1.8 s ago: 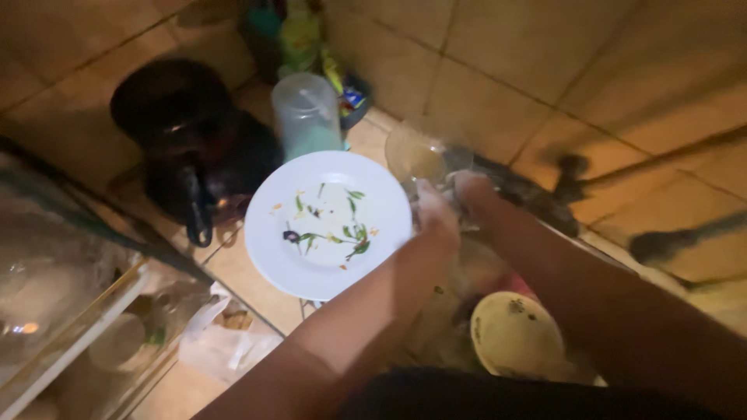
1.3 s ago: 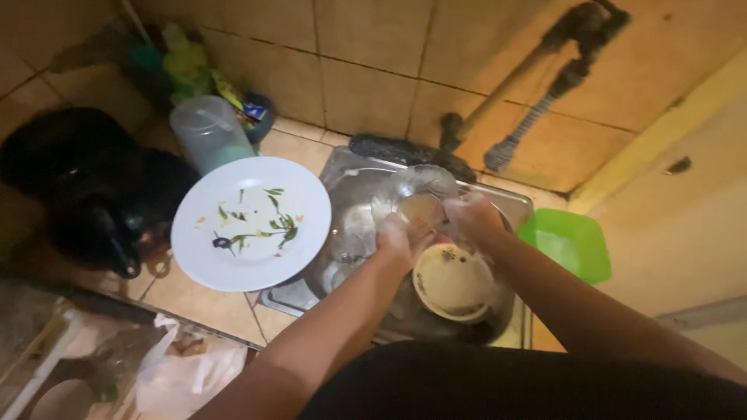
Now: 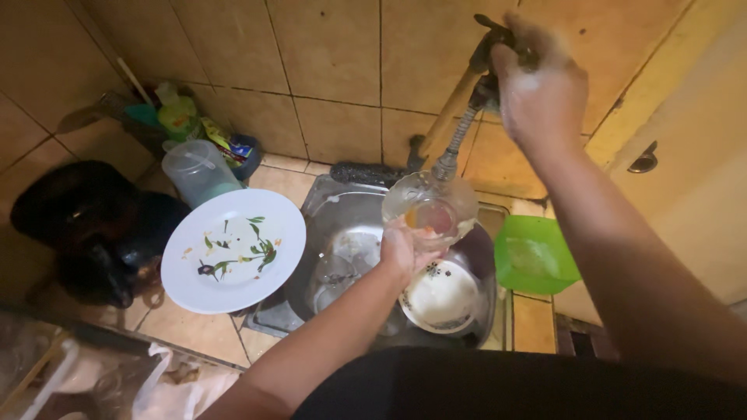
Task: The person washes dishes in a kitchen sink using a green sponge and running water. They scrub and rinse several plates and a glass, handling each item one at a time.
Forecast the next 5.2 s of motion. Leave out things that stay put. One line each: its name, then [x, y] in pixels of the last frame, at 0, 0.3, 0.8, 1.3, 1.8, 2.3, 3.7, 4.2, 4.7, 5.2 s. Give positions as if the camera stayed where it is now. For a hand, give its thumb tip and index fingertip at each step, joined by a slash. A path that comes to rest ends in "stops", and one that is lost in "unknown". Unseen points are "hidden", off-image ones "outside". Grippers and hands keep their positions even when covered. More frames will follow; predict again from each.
clear glass bowl: [430, 211] [434, 213] [436, 212] [431, 210] [429, 209] [429, 211] [399, 229] [387, 231] stops
green sponge: [491, 93] [513, 91] [514, 96] [513, 97] [511, 96] [509, 94] [451, 293] [417, 281] stops
left hand: [402, 215]/[424, 220] [407, 218]/[426, 218] [409, 214]/[434, 209] [406, 219]/[419, 211] [405, 213]/[425, 211] [409, 210]/[432, 204] [373, 237]/[390, 230] [359, 235]/[378, 229] [358, 235]/[377, 224] [354, 232]/[371, 235]
right hand: [502, 50]/[517, 20] [510, 44]/[508, 28] [514, 50]/[513, 33] [515, 52]/[513, 39] [514, 48]/[514, 36] [513, 45]/[508, 31] [445, 266]/[444, 274] [447, 252]/[453, 248] [378, 257]/[372, 242] [370, 262]/[367, 260]

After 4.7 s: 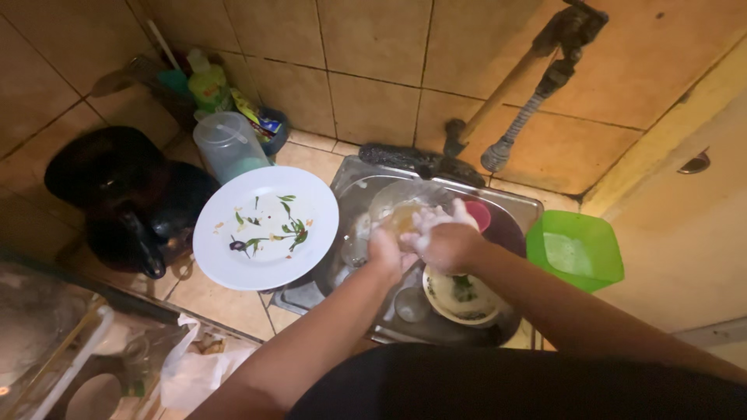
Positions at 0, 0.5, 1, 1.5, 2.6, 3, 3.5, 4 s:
clear glass bowl: [410, 213] [412, 216] [414, 221] [414, 220] [430, 199] [437, 200] [439, 201] [441, 206]
left hand: [391, 220]/[411, 210] [385, 216]/[402, 220] [393, 215]/[419, 210] [377, 209]/[417, 226] [399, 216]/[392, 210] [458, 220]/[450, 234] [417, 238]/[416, 240] [434, 244]/[424, 245]
right hand: [413, 244]/[407, 228] [406, 249]/[401, 246] [429, 235]/[424, 223] [407, 229]/[400, 184] [444, 206]/[436, 203] [453, 204]/[439, 198] [457, 207]/[449, 188] [461, 211]/[450, 199]

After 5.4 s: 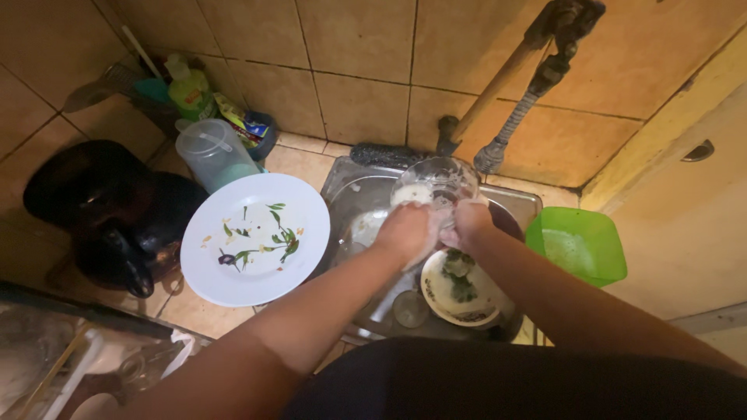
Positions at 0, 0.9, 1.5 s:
left hand: [434, 217]/[428, 217] [404, 211]/[416, 189] [431, 232]/[421, 231]
right hand: [455, 208]/[445, 201] [441, 198]/[427, 202] [455, 205]/[443, 202]

